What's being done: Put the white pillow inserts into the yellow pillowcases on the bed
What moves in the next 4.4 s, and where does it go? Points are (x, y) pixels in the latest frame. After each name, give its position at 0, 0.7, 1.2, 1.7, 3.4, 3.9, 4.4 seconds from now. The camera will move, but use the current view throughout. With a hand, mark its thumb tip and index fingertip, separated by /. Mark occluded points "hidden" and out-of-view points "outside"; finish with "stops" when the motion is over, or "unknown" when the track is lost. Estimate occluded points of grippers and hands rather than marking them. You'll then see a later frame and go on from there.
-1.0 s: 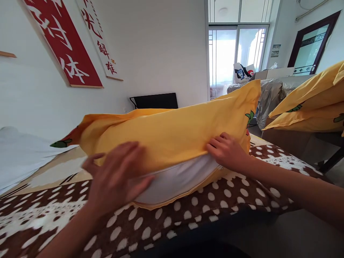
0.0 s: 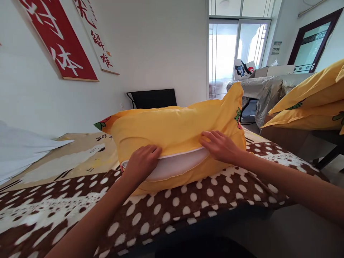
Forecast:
yellow pillowcase with white pillow insert: (176, 145) (172, 140) (172, 150) (164, 156) (163, 164) (158, 167) (163, 168)
left hand: (153, 153)/(158, 157) (176, 146)/(177, 150) (169, 154)/(165, 161) (173, 175)/(172, 182) (95, 144)/(94, 132) unknown
right hand: (206, 147)/(201, 148) (182, 175)/(180, 174) (181, 154)/(179, 155) (206, 137)/(206, 127) (269, 93)/(269, 95) (266, 96)/(270, 85) (237, 101)/(241, 105)

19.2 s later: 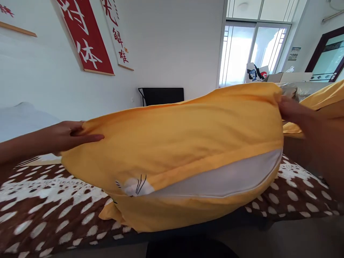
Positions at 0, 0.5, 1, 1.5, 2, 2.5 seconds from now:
yellow pillowcase with white pillow insert: (183, 158) (177, 153) (173, 149) (175, 151) (179, 151) (182, 151)

